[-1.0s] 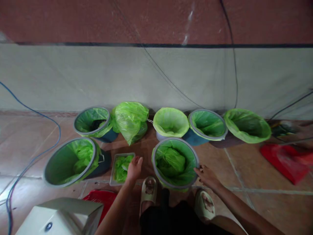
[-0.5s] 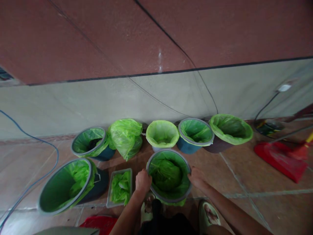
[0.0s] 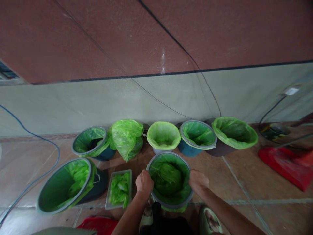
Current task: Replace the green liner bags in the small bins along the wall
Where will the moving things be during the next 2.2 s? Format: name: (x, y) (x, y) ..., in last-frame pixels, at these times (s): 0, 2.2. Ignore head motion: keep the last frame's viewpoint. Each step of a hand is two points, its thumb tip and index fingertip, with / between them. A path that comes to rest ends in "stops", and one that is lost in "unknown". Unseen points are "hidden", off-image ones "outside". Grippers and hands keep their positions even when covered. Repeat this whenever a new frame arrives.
grey plastic bin rim ring: (170, 180) (165, 135)
left hand: (146, 179)/(147, 177) (160, 205)/(155, 209)
right hand: (191, 178)/(190, 180) (192, 199)/(188, 197)

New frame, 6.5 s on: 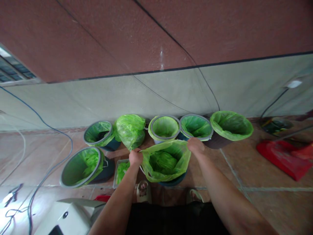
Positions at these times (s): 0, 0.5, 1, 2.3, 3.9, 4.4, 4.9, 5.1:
filled green drawstring liner bag: (165, 162) (171, 166) (170, 162) (171, 160) (171, 159) (171, 159) (172, 160) (169, 158)
left hand: (141, 153)/(143, 152) (155, 156)/(158, 153) (155, 162)/(157, 164) (159, 157)/(160, 151) (157, 157)/(159, 156) (156, 153)/(157, 158) (154, 158)/(153, 158) (152, 153)/(151, 154)
right hand: (188, 144)/(186, 144) (161, 154)/(156, 153) (166, 145)/(165, 139) (164, 156)/(162, 157) (180, 144)/(178, 144) (181, 142)/(182, 144) (182, 145)/(183, 147) (186, 138)/(186, 142)

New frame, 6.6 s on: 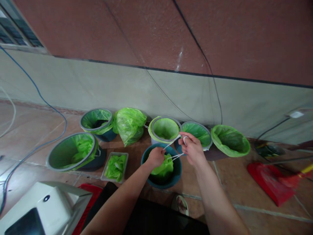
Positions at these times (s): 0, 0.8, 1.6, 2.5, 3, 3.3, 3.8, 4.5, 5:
right hand: (181, 135)/(179, 134) (169, 149)/(167, 152) (168, 150)/(164, 147) (171, 146)/(169, 147) (176, 146)/(177, 153) (175, 139)/(175, 148) (166, 143)/(169, 151) (167, 154)/(169, 159) (169, 147)/(167, 150)

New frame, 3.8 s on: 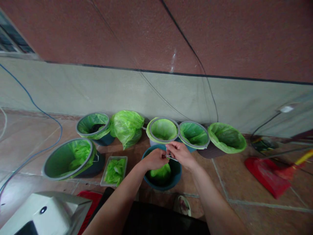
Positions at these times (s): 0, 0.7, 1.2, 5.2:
filled green drawstring liner bag: (160, 172) (160, 169) (161, 169) (127, 122)
left hand: (168, 160)/(169, 164) (164, 152)/(165, 151) (163, 150)/(169, 148) (124, 133)/(119, 127)
right hand: (165, 145)/(168, 153) (166, 155)/(169, 160) (168, 148)/(166, 151) (137, 128)/(137, 123)

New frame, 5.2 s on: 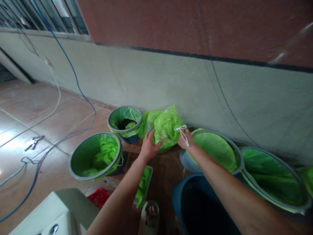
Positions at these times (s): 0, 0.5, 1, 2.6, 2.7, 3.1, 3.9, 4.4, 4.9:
filled green drawstring liner bag: (167, 126) (173, 132) (174, 139) stops
empty green liner bag: hidden hidden hidden (188, 148) (208, 158) hidden hidden hidden hidden
left hand: (161, 141)/(155, 130) (163, 146)/(165, 138) (151, 150)/(150, 145) (143, 186)/(136, 175) (153, 179)/(147, 168) outside outside outside/(298, 225) unknown
right hand: (177, 136)/(177, 130) (169, 135)/(170, 136) (172, 144)/(171, 143) (200, 147)/(198, 141) unknown

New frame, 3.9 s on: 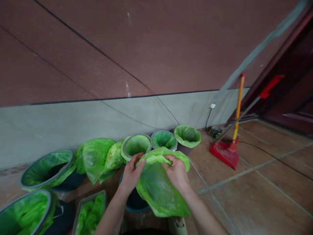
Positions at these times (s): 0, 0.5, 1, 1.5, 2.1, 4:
empty green liner bag: (163, 183) (170, 162) (178, 148) (181, 151) (157, 155) (149, 144)
left hand: (145, 160)/(146, 156) (138, 160)/(140, 159) (163, 171)/(165, 159) (150, 164)/(153, 162) (121, 159)/(121, 152) (103, 158)/(103, 155)
right hand: (163, 163)/(160, 161) (186, 156)/(185, 153) (171, 160)/(170, 159) (176, 163)/(170, 154) (168, 161)/(167, 160) (195, 154)/(192, 149)

